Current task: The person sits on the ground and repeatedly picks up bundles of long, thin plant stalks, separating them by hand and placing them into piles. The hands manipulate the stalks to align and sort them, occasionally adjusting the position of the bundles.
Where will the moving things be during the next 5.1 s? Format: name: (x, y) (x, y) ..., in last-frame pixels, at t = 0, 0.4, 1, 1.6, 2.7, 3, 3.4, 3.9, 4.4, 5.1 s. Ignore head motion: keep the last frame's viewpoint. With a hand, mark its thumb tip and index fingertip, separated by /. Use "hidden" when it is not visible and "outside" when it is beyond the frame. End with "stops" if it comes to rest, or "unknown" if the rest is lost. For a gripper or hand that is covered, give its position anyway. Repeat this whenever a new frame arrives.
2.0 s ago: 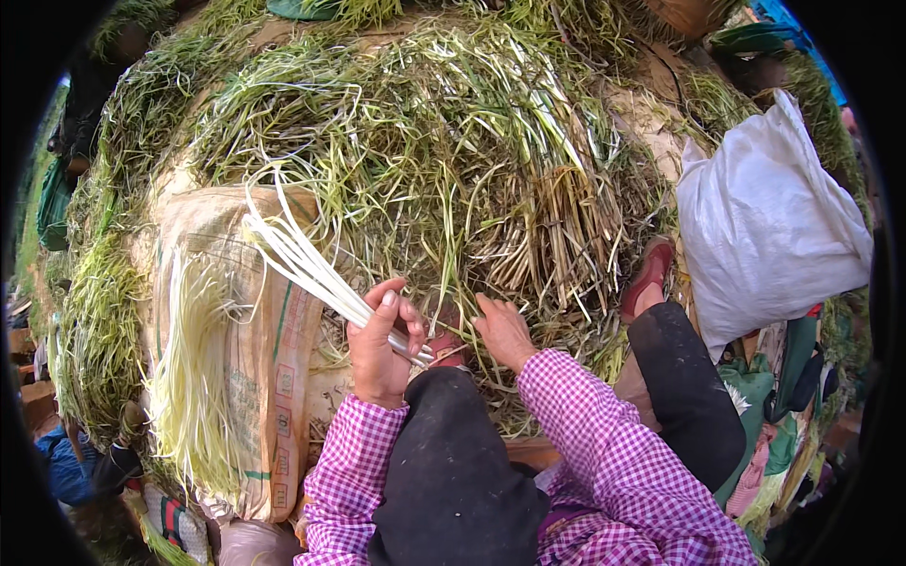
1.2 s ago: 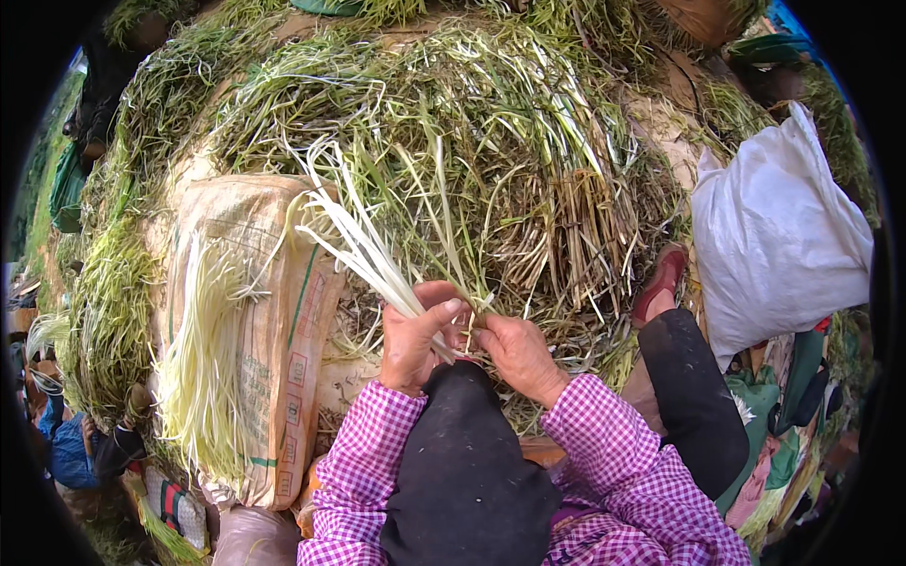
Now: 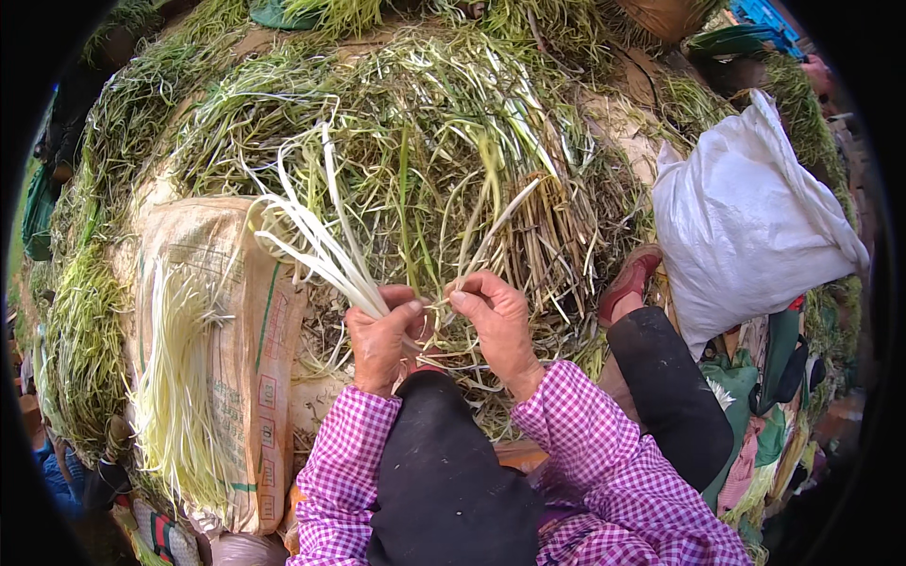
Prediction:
bunch of peeled white stalks: (347, 277) (269, 282) (290, 281) (358, 279) (336, 291) (276, 256) (230, 248) (300, 233) (324, 281) (367, 300)
leafy green stalk: hidden (538, 164) (586, 151) (437, 266) (393, 305) (357, 279) (332, 273) (379, 256) (436, 252) (418, 275)
left hand: (414, 304)/(411, 294) (314, 307)/(314, 297) (338, 293)/(347, 287) (417, 309)/(413, 297) (389, 304)/(382, 297) (311, 252)/(304, 253) (256, 230)/(251, 228) (338, 219)/(332, 217) (368, 288)/(366, 277) (414, 332)/(411, 321)
right hand: (452, 298)/(447, 291) (546, 222)/(547, 223) (610, 175)/(598, 189) (438, 353)/(439, 344) (485, 320)/(481, 319) (517, 351)/(517, 349) (563, 351)/(563, 351) (449, 339)/(446, 320) (476, 328)/(459, 339) (449, 287)/(432, 291)

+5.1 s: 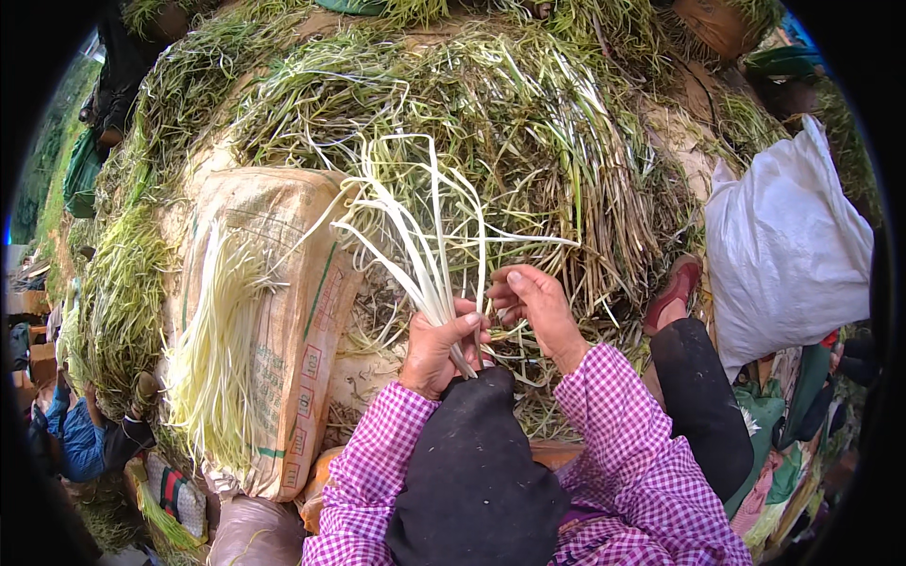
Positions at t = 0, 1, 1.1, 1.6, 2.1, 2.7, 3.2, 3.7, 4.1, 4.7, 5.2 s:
bunch of peeled white stalks: (429, 280) (364, 266) (351, 262) (369, 252) (370, 261) (397, 262) (419, 275) (348, 273) (434, 257) (412, 261) (442, 259)
leafy green stalk: (481, 262) (436, 320) (426, 316) (446, 308) hidden hidden hidden hidden hidden hidden hidden
leafy green stalk: hidden hidden hidden hidden (580, 192) (591, 204) (472, 274) (413, 280) (509, 267) (577, 305) (473, 204)
left hand: (472, 317)/(470, 306) (395, 274)/(405, 269) (381, 268)/(393, 262) (399, 258)/(407, 251) (402, 269)/(417, 269) (437, 275)/(447, 275) (475, 299)/(468, 286) (407, 277)/(397, 270) (482, 280)/(480, 269) (430, 301)/(431, 294) (490, 281)/(499, 273)
right hand: (510, 277)/(493, 280) (548, 349)/(546, 355) (563, 354)/(563, 360) (514, 352)/(504, 352) (591, 257)/(597, 247) (607, 259)/(595, 258) (495, 340)/(487, 334) (557, 352)/(556, 361) (513, 282)/(509, 275) (659, 246)/(645, 244) (483, 223)/(480, 210)

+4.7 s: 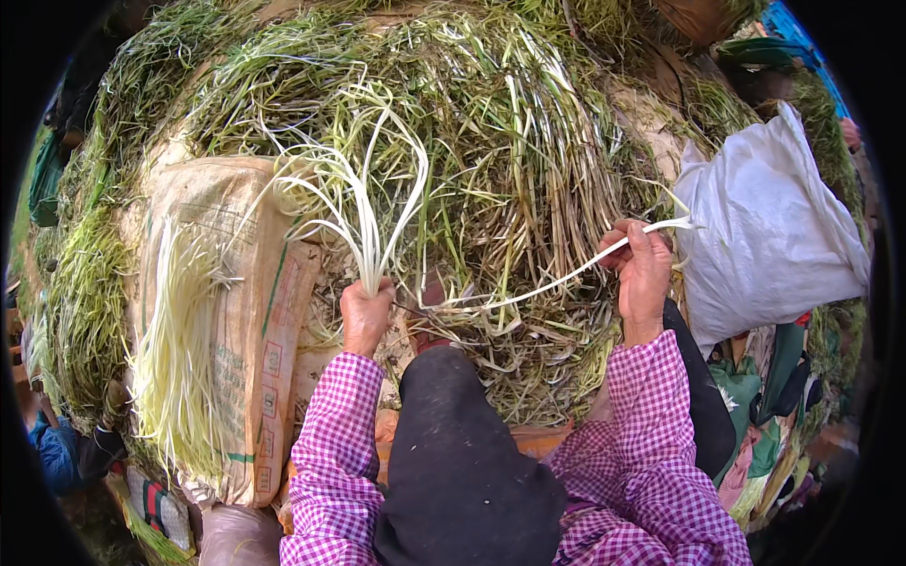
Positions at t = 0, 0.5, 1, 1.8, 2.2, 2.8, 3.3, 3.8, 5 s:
bunch of peeled white stalks: (369, 248) (399, 242) (263, 242) (377, 244) (348, 238) (351, 244) (387, 245) (401, 250) (409, 252)
leafy green stalk: (545, 287) (431, 182) (376, 284) (438, 276) hidden hidden hidden hidden hidden
leafy green stalk: hidden hidden hidden hidden (526, 148) (690, 98) (444, 240) (474, 255) (468, 250)
left hand: (391, 288)/(391, 281) (452, 265)/(461, 256) (294, 232)/(308, 223) (414, 253)/(423, 250) (391, 249)/(404, 253) (394, 255)/(406, 255) (444, 280)/(434, 261) (457, 294)/(450, 276) (461, 291)/(460, 276)
right hand: (631, 224)/(616, 223) (442, 201)/(439, 188) (492, 319)/(481, 330) (466, 307)/(459, 309) (532, 198)/(534, 194) (680, 174)/(638, 156) (457, 318)/(455, 315) (469, 282)/(469, 285) (468, 271)/(466, 266)

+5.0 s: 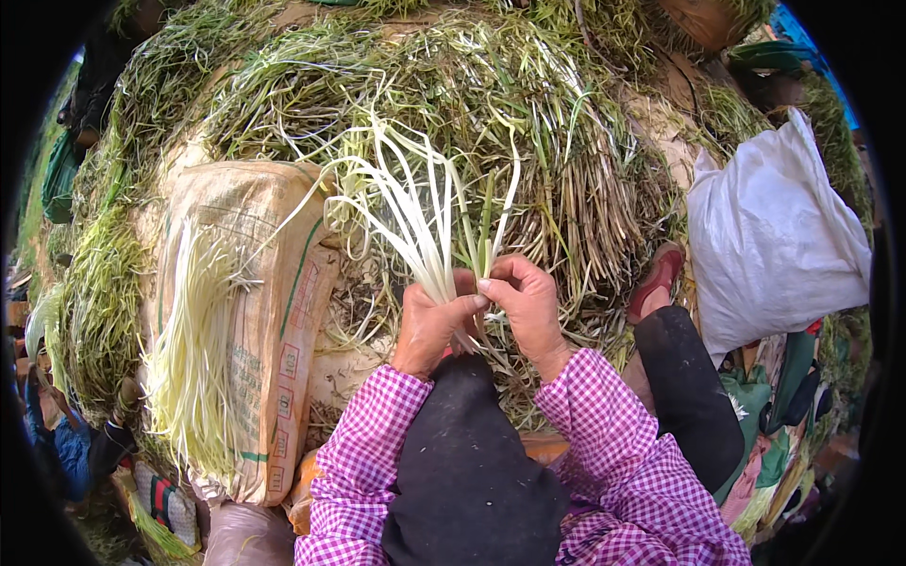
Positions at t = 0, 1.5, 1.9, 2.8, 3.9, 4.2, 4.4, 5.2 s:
bunch of peeled white stalks: (429, 259) (368, 238) (261, 241) (388, 256) (374, 287) (374, 277) (382, 272) (396, 265)
leafy green stalk: (486, 258) (404, 228) (382, 266) (449, 292) hidden hidden hidden hidden
leafy green stalk: hidden hidden hidden hidden (530, 189) (632, 170) (560, 211) (473, 286)
left hand: (479, 298)/(478, 283) (410, 244)/(415, 236) (292, 220)/(299, 217) (436, 264)/(437, 257) (425, 317)/(429, 304) (425, 316)/(433, 307) (436, 309)/(437, 297) (449, 294)/(445, 281)
right hand: (486, 278)/(484, 273) (454, 240)/(436, 248) (554, 313)/(551, 323) (482, 316)/(477, 319) (537, 236)/(535, 237) (650, 196)/(619, 196) (573, 230)/(558, 232) (489, 298)/(485, 296)

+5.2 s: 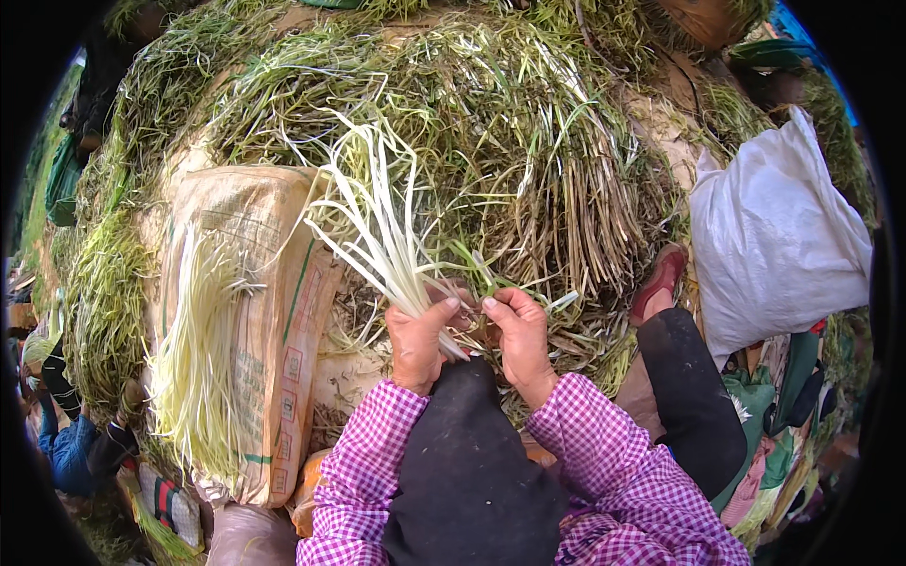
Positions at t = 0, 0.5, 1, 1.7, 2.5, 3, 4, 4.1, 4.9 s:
bunch of peeled white stalks: (398, 269) (329, 249) (368, 248) (349, 246) (412, 269) (341, 258) (378, 266) (342, 261) (385, 274)
leafy green stalk: (474, 290) (394, 275) (422, 260) (416, 271) (446, 277) (418, 284) (427, 303) (413, 303) (423, 290)
left hand: (451, 298)/(446, 285) (385, 266)/(371, 259) (419, 259)/(407, 249) (402, 258)/(387, 248) (457, 295)/(452, 281) (386, 261)/(381, 250) (424, 285)/(432, 283) (385, 269)/(395, 265) (438, 297)/(434, 289)
right hand: (490, 302)/(487, 299) (573, 361)/(577, 361) (463, 314)/(460, 311) (532, 320)/(530, 323) (482, 315)/(480, 320) (536, 336)/(539, 337) (480, 338)/(478, 356) (499, 329)/(497, 345) (466, 346)/(466, 340)

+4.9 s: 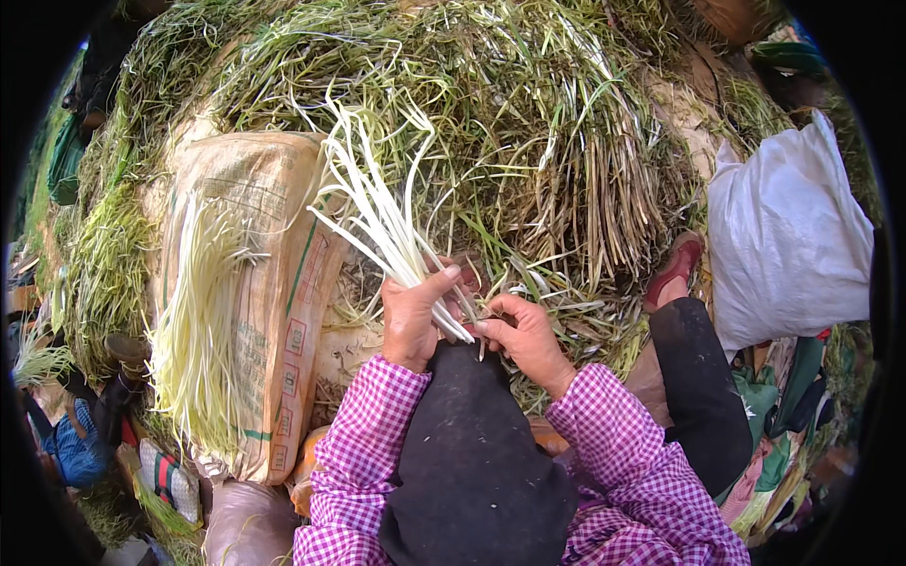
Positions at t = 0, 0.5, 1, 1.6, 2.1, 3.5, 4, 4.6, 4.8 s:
bunch of peeled white stalks: (396, 243) (413, 255) (378, 251) (367, 260) (389, 275) (387, 241) (427, 251) (371, 247) (343, 234)
leafy green stalk: (436, 262) (449, 261) (421, 265) (414, 253) (417, 282) hidden hidden hidden hidden
leafy green stalk: hidden hidden hidden hidden hidden (594, 187) (493, 259) (456, 286) (438, 269)
left hand: (452, 270)/(448, 261) (461, 283)/(462, 271) (432, 271)/(423, 261) (420, 276)/(419, 272) (435, 295)/(444, 288) (441, 270)/(446, 265) (475, 295)/(469, 274) (435, 273)/(421, 256) (405, 251)/(391, 234)
right hand: (479, 323)/(479, 317) (486, 318)/(481, 325) (526, 298)/(522, 307) (563, 275)/(553, 286) (474, 311)/(468, 315) (607, 232)/(584, 228) (482, 328)/(481, 322) (560, 308)/(563, 316) (584, 324)/(590, 329)

